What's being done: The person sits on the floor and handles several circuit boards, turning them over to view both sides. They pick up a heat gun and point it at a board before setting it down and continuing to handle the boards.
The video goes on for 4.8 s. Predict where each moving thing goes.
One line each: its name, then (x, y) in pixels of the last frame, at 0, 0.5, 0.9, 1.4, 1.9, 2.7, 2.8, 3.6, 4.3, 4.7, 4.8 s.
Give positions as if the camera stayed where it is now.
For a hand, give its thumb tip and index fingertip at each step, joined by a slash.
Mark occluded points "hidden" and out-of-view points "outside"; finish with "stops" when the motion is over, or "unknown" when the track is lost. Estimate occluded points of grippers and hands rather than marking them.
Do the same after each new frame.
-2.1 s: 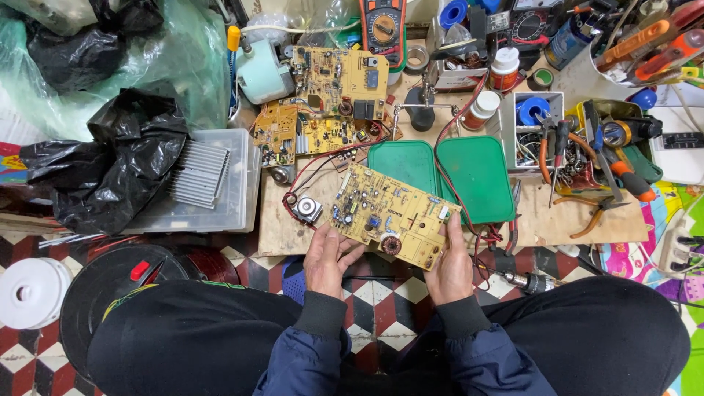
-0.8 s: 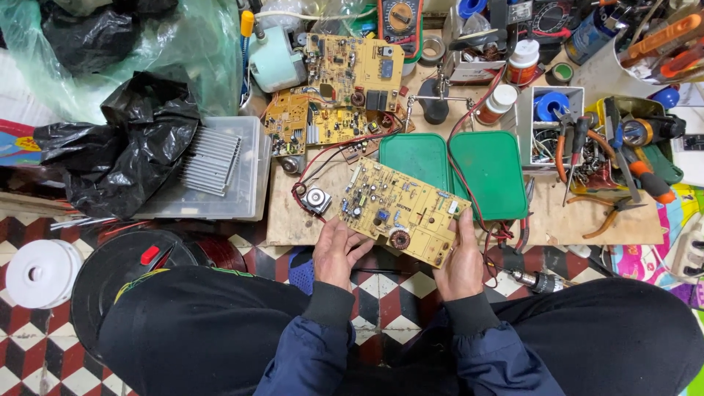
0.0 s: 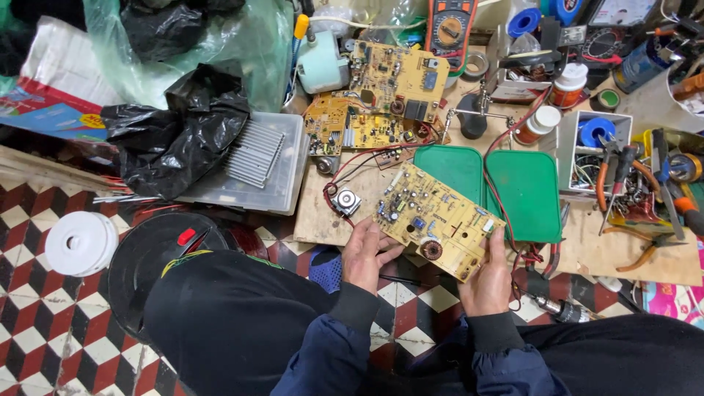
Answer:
pale yellow circuit board with copper coil: (438, 221) (439, 221) (438, 220) (440, 222) (447, 207) (468, 204) (457, 194) stops
left hand: (373, 229)/(375, 218) (374, 227)/(376, 216) (374, 225)/(376, 216) (378, 228)/(377, 213) (420, 198)/(399, 178) (472, 186)/(460, 164) (566, 223)/(565, 221) (590, 312)/(622, 276) (554, 303)/(569, 291) (555, 298)/(560, 291) unknown
right hand: (507, 231)/(478, 222) (502, 232)/(477, 223) (498, 231)/(475, 223) (497, 231)/(470, 219) (470, 241)/(464, 227) outside outside outside outside outside outside

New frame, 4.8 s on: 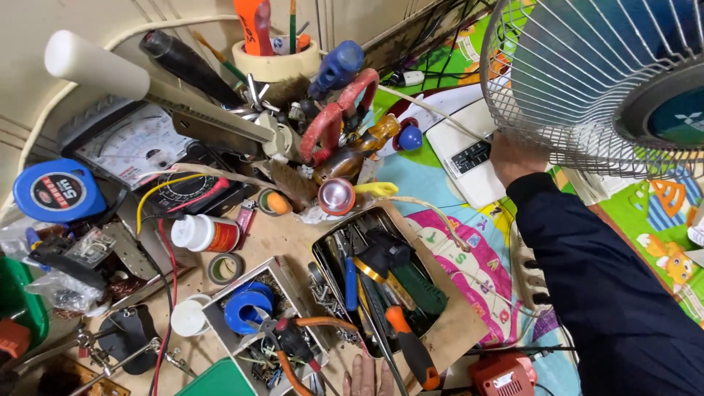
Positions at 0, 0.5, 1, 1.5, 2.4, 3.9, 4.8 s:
orange heat gun: (504, 376) (504, 376) (504, 376) (504, 376) (495, 382) outside outside
right hand: (495, 130)/(503, 136) (509, 133)/(503, 123) (629, 260)/(599, 249) outside outside unknown

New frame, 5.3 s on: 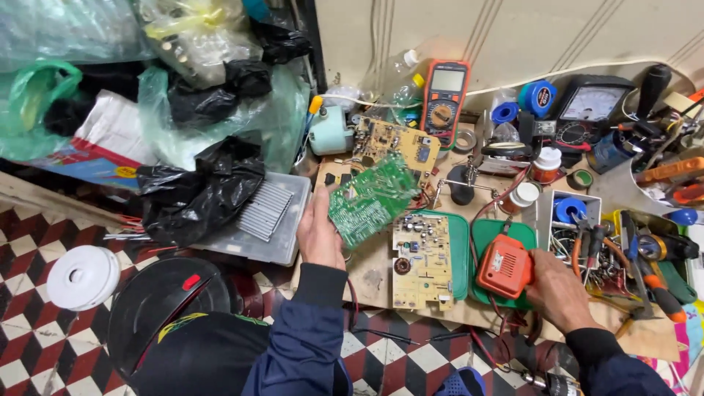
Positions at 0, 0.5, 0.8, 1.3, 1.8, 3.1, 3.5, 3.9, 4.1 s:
tan circuit board with green underside: (372, 200) (398, 220) (441, 221) (441, 230) (437, 239) (396, 238) stops
orange heat gun: (507, 267) (524, 268) stops
left hand: (322, 192)/(337, 187) (354, 225)/(364, 217) (463, 300)/(465, 276) (398, 258)/(400, 248) (402, 268)/(406, 259) (381, 254)/(369, 259) stops
right hand: (524, 284)/(528, 256) (472, 249)/(469, 222) (465, 237)/(453, 234) (470, 236)/(458, 219) (459, 241)/(456, 227) (442, 255)/(448, 235) (440, 257)/(446, 234) stops

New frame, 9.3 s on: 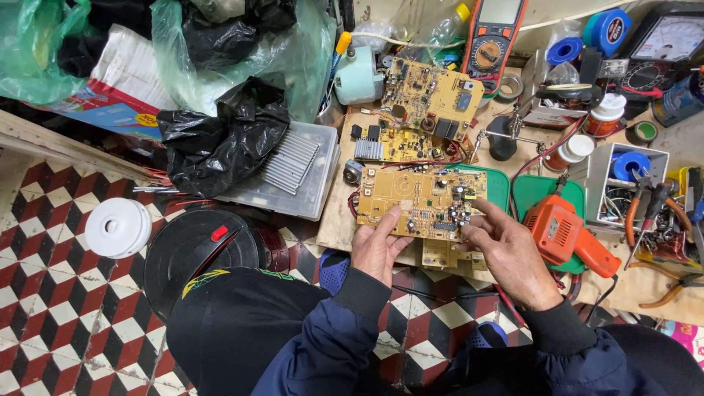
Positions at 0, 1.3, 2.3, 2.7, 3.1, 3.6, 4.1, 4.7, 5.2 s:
tan circuit board with green underside: (421, 204) (422, 203) (422, 203) (422, 203) (422, 203) (421, 202) (422, 202) (414, 216) (402, 230)
left hand: (399, 207)/(382, 224) (397, 209)/(385, 222) (401, 206)/(385, 224) (399, 207)/(385, 224) (398, 210)/(385, 226) (398, 210)/(387, 223) (399, 210)/(389, 221) (388, 225)/(395, 221) (376, 233)/(383, 237)
right hand: (469, 231)/(476, 203) (476, 227)/(470, 204) (476, 227)/(472, 204) (476, 229)/(472, 206) (477, 229)/(472, 206) (475, 229)/(473, 206) (474, 234)/(474, 206) (464, 241)/(468, 211) (456, 261)/(457, 244)

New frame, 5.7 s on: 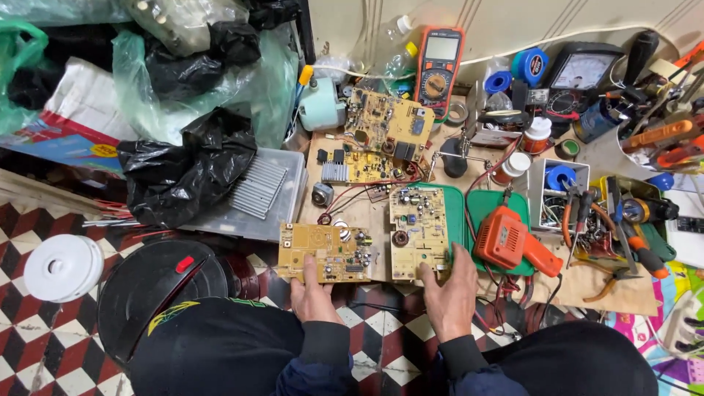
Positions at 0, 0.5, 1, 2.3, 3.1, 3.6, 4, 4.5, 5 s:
tan circuit board with green underside: (327, 253) (411, 245) stops
yellow circuit board with silver heatsink: (354, 167) (354, 167) (354, 167) (354, 150) (351, 152) (351, 152) (351, 152) (346, 143) (346, 155)
left hand: (306, 262)/(312, 260) (390, 251)/(395, 255) (381, 226)/(373, 259) (338, 154)/(324, 136) (366, 185)/(364, 188) (370, 190)/(364, 201) (371, 183)/(369, 181) (357, 173)/(358, 170) (348, 190)/(349, 185)
right hand: (423, 269)/(457, 246) (444, 260)/(461, 243) (424, 261)/(450, 241) (420, 264)/(444, 244) stops

